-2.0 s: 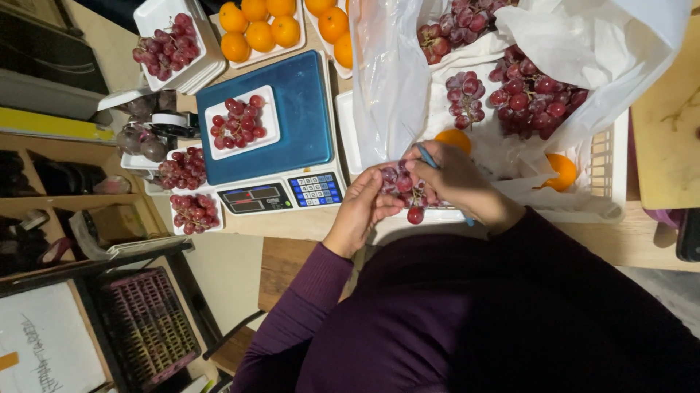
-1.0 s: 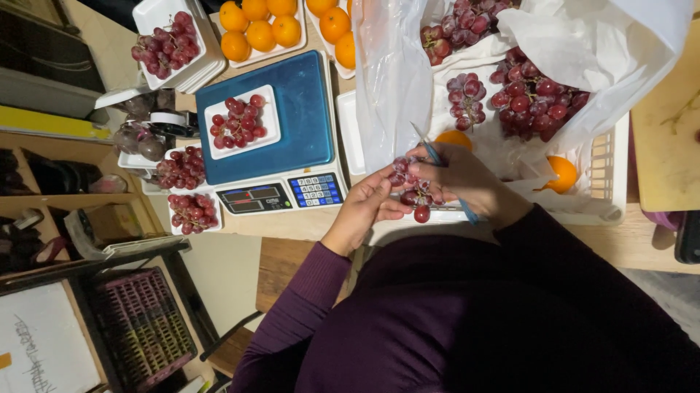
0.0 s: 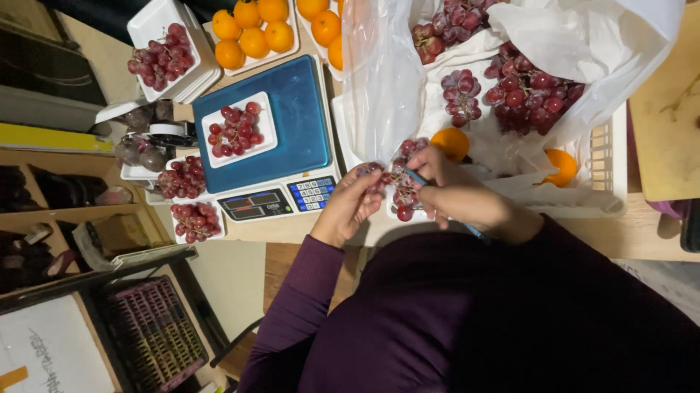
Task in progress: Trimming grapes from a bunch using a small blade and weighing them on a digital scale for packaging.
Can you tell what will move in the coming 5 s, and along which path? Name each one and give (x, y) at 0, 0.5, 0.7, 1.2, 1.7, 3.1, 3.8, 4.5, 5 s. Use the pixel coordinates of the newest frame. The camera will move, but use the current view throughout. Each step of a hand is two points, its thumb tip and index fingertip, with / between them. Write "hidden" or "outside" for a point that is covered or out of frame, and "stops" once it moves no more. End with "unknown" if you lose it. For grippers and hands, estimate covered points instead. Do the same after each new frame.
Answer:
blue utility knife: (431, 192) (420, 206) (420, 209) (419, 211) (420, 207) (449, 190) (509, 196) (520, 205) (475, 231)
small cluster of red grapes: (370, 174) (369, 173) (367, 173) (368, 176) (368, 173) (245, 137) (225, 129) (219, 134) (219, 134)
left hand: (381, 170)/(382, 169) (377, 169)/(376, 167) (377, 169)/(376, 167) (388, 178)/(383, 171) (386, 169)/(382, 166) (247, 130)/(250, 134) (217, 130)/(217, 127) (212, 174)/(209, 169) (258, 271)/(261, 264)
right hand: (424, 196)/(413, 161) (417, 197)/(402, 175) (416, 201)/(402, 181) (410, 205)/(396, 185) (418, 200)/(401, 178) (449, 186)/(432, 155) (501, 186)/(499, 149) (509, 194)/(507, 152) (465, 219)/(465, 185)

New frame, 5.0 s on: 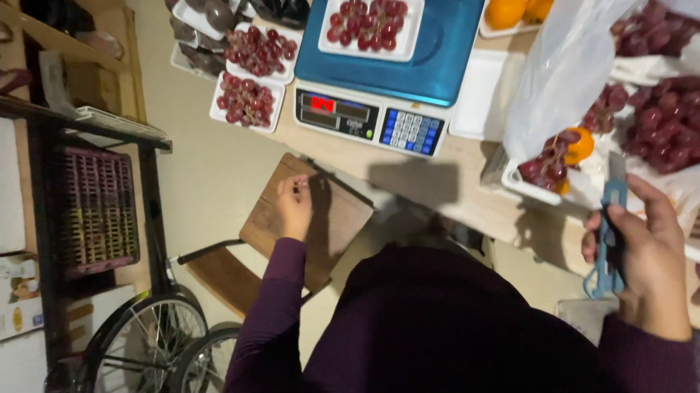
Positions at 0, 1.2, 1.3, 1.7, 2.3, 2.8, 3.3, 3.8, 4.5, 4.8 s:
blue utility knife: (611, 224) outside outside outside outside outside outside outside outside outside
bunch of red grapes: (549, 162) (549, 162) (549, 162) (552, 139) (644, 144) outside outside outside outside outside
left hand: (300, 184)/(306, 179) (379, 200)/(386, 193) (417, 194)/(424, 187) (545, 149)/(533, 155) (628, 119)/(641, 124) outside outside outside outside outside
right hand: (612, 208)/(624, 178) outside outside outside outside outside outside outside outside outside

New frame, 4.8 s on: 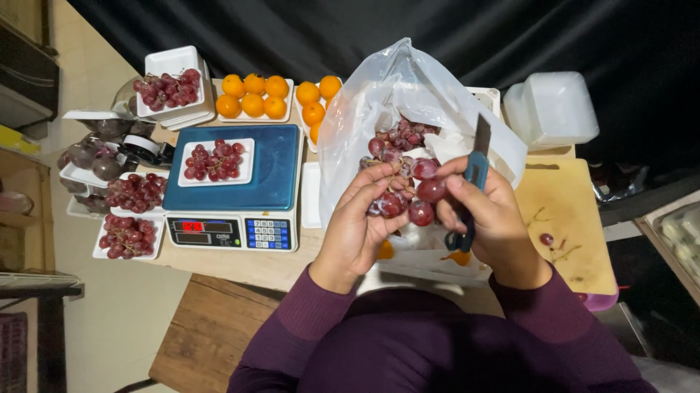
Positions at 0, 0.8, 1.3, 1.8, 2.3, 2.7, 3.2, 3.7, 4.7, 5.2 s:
blue utility knife: (474, 183) (470, 184) (451, 199) (462, 192) (429, 195) (427, 212) (438, 226) (546, 280) (599, 230) (459, 159)
bunch of red grapes: (404, 186) (407, 184) (400, 184) (402, 181) (392, 185) (412, 213) (416, 218) (407, 184) (415, 171) (395, 180)
left hand: (383, 182)/(392, 168) (376, 179)/(394, 169) (384, 183)/(400, 175) (381, 191)/(392, 172) (394, 197)/(390, 187) (395, 223)/(397, 216) (400, 232)/(405, 221) (391, 204)/(394, 198) (394, 183)/(399, 171) (383, 193)/(392, 182)
right hand: (450, 179)/(443, 171) (444, 182)/(443, 163) (414, 198)/(425, 183) (422, 202)/(435, 180) (413, 204)/(418, 197) (422, 223)/(439, 233) (423, 238)/(424, 237) (524, 262)/(518, 260) (570, 217)/(578, 208) (420, 166)/(420, 150)

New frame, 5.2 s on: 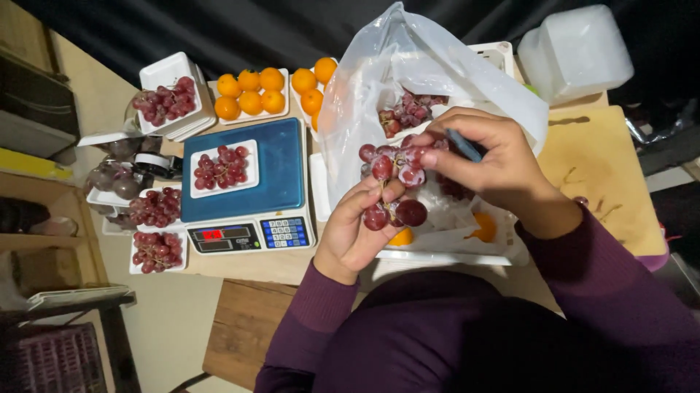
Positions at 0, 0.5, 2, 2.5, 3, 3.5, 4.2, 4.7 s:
blue utility knife: (462, 144) (468, 126) (436, 164) (411, 182) (437, 214) (432, 228) (418, 204) (540, 206)
bunch of red grapes: (394, 177) (393, 168) (377, 171) (371, 168) (374, 173) (372, 174) (382, 186) (381, 187)
left hand: (384, 191)/(393, 177) (390, 197)/(390, 173) (366, 177)/(375, 166) (378, 182)/(375, 173) (376, 177)/(375, 178) (383, 179)/(374, 181) (390, 189)/(379, 196) (384, 191)/(376, 194)
right hand: (419, 158)/(418, 140) (434, 134)/(423, 133) (395, 175)/(390, 149) (402, 201)/(399, 187) (422, 192)/(400, 184) (411, 202)/(394, 180) (411, 204)/(405, 185) (525, 195)/(522, 175)

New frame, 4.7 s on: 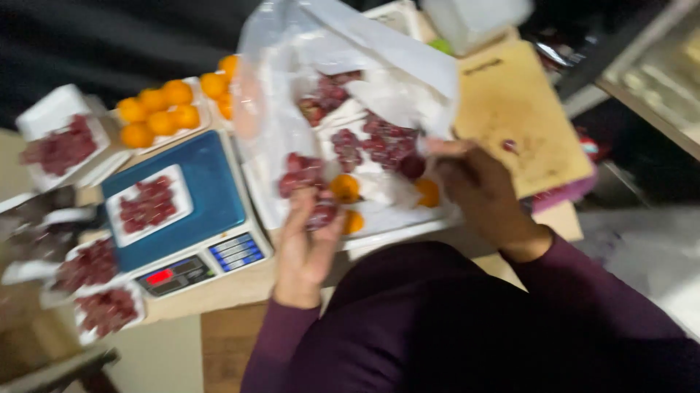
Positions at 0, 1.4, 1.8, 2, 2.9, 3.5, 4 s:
blue utility knife: (459, 169) (340, 199) (356, 154) (353, 157) (338, 186) (354, 180) (350, 191)
bunch of red grapes: (306, 188) (307, 183) (293, 182) (297, 183) (267, 198) (271, 195) (298, 194)
left hand: (310, 191)/(304, 197) (306, 180)/(317, 181) (299, 186)/(301, 185) (307, 192)/(300, 188) (283, 189)/(283, 194) (288, 193)/(283, 195) (321, 198)/(312, 194)
right hand: (444, 162)/(436, 143) (324, 218)/(316, 185) (324, 163)/(319, 156) (322, 169)/(317, 159) (302, 207)/(302, 189) (319, 194)/(313, 186) (323, 220)/(312, 194)

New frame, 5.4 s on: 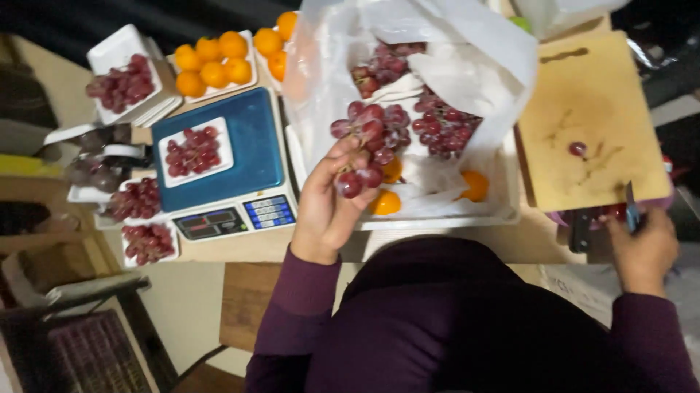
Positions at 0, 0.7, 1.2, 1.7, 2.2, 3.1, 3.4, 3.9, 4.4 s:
blue utility knife: (632, 210) (472, 161) (406, 165) (401, 164) (400, 177) (387, 186) (382, 187) (373, 189) (350, 219)
bunch of red grapes: (363, 142) (351, 149) (345, 153) (349, 151) (351, 156) (363, 191) stops
left hand: (348, 158)/(354, 143) (339, 166)/(348, 158) (330, 185)/(339, 160) (337, 191)/(346, 162) (335, 191)/(345, 164) (350, 196)/(362, 194) (345, 210)/(355, 196) (349, 217)/(352, 203) (340, 231)/(346, 229)
right hand: (607, 218)/(638, 212) (434, 179)/(437, 149) (361, 179)/(354, 147) (367, 170)/(368, 161) (371, 190)/(380, 164) (373, 210)/(365, 187) (368, 203)/(367, 196) (354, 221)/(352, 200) (346, 218)/(337, 216)

